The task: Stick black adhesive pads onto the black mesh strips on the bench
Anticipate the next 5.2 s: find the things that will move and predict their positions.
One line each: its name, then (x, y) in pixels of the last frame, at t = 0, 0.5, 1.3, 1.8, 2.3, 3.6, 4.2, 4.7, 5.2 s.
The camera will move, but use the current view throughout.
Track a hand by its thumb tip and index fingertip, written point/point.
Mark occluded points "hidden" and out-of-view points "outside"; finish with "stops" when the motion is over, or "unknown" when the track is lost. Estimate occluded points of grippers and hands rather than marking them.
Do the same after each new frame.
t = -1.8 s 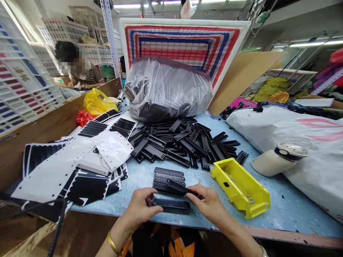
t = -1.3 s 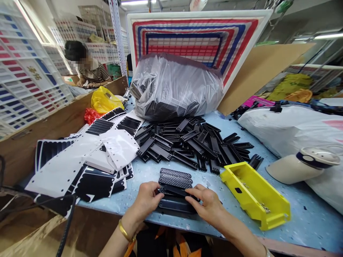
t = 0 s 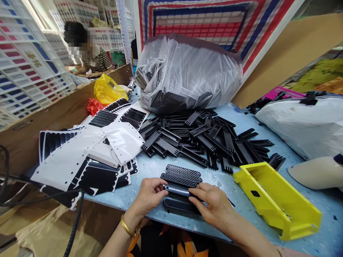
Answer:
left hand: (166, 192)/(170, 186) (166, 192)/(169, 186) (166, 192)/(169, 186) (166, 191)/(169, 186) (166, 192)/(169, 187) (166, 192)/(168, 187) (166, 192)/(168, 187) (166, 184)/(167, 190) (167, 182)/(166, 190)

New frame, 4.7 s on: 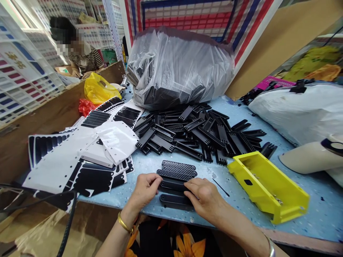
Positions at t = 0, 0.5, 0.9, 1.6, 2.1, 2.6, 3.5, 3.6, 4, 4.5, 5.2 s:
left hand: (162, 179)/(163, 185) (163, 177)/(163, 185) (166, 180)/(165, 185) (164, 180)/(164, 187) (164, 179)/(165, 187) (165, 180)/(165, 187) (165, 180)/(165, 187) (165, 180)/(165, 187) (165, 180)/(164, 187) (166, 181)/(165, 188) (170, 181)/(168, 185)
right hand: (188, 190)/(184, 192) (188, 190)/(185, 193) (187, 191)/(183, 193) (185, 191)/(180, 188) (186, 191)/(179, 185) (186, 192)/(179, 185) (187, 191)/(180, 186) (187, 190)/(180, 187) (197, 184)/(190, 186) (185, 185)/(192, 190) (199, 180)/(198, 192)

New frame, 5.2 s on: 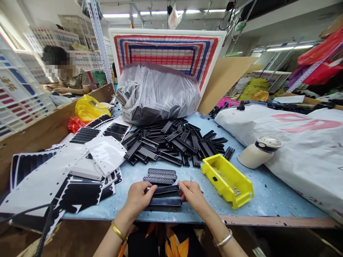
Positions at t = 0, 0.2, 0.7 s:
left hand: (155, 185)/(154, 191) (165, 187)/(158, 189) (149, 187)/(148, 190)

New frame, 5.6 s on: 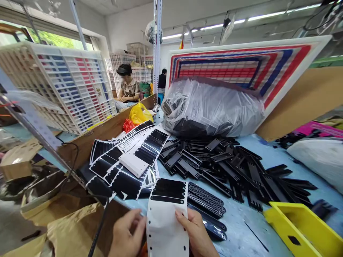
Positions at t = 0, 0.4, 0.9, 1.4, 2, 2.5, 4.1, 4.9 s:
white backing sheet with black pads: (168, 220) (158, 238) (156, 245) (163, 246) (164, 226) (159, 217) (153, 170) (145, 179)
black adhesive pad: (167, 200) (164, 221) (158, 245) (167, 256) (163, 232) (167, 233) hidden (209, 205)
left hand: (148, 219)/(146, 215) (147, 212)/(147, 212) (141, 233)/(139, 238) unknown
right hand: (174, 212)/(166, 213) (169, 245)/(166, 223) (181, 231)/(174, 246) (184, 235)/(175, 230) (162, 246)/(164, 223) (162, 246)/(164, 252) unknown

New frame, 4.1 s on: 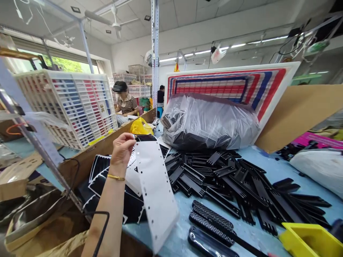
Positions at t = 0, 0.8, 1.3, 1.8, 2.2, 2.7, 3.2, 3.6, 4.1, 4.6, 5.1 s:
white backing sheet with black pads: (154, 187) (146, 197) stops
black adhesive pad: hidden (216, 227) (226, 249) (217, 236) (211, 231) (224, 237) (209, 227) stops
black mesh strip: (211, 228) (211, 228) (211, 228) (211, 228) (211, 228) (201, 227) (209, 229) stops
left hand: (136, 142)/(133, 139) (180, 202)/(180, 205) (207, 230)/(198, 240) (204, 225)/(199, 230) (192, 220)/(193, 218) (196, 229)/(197, 223) (193, 225)/(196, 223) stops

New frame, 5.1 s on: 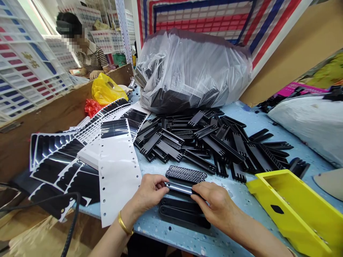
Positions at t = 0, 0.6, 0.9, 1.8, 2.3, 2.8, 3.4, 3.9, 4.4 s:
black adhesive pad: (182, 188) (181, 189) (182, 188) (184, 191) (185, 190) (186, 191) (183, 190) (188, 191) (189, 191)
black mesh strip: (181, 191) (182, 191) (183, 191) (188, 194) (190, 193) (192, 194) (187, 195) (191, 198) (194, 198)
left hand: (167, 189)/(172, 187) (167, 184)/(170, 187) (169, 184)/(169, 189) (176, 184)/(175, 189) (175, 184)/(175, 189) (176, 184)/(175, 189) (176, 185)/(174, 191) (176, 184)/(174, 190) (186, 184)/(173, 185)
right hand: (194, 193)/(192, 198) (194, 193)/(193, 199) (194, 193)/(191, 197) (192, 195)/(188, 193) (194, 195)/(187, 191) (197, 195)/(190, 190) (186, 187)/(198, 193) (207, 188)/(208, 204) (204, 186)/(206, 202)

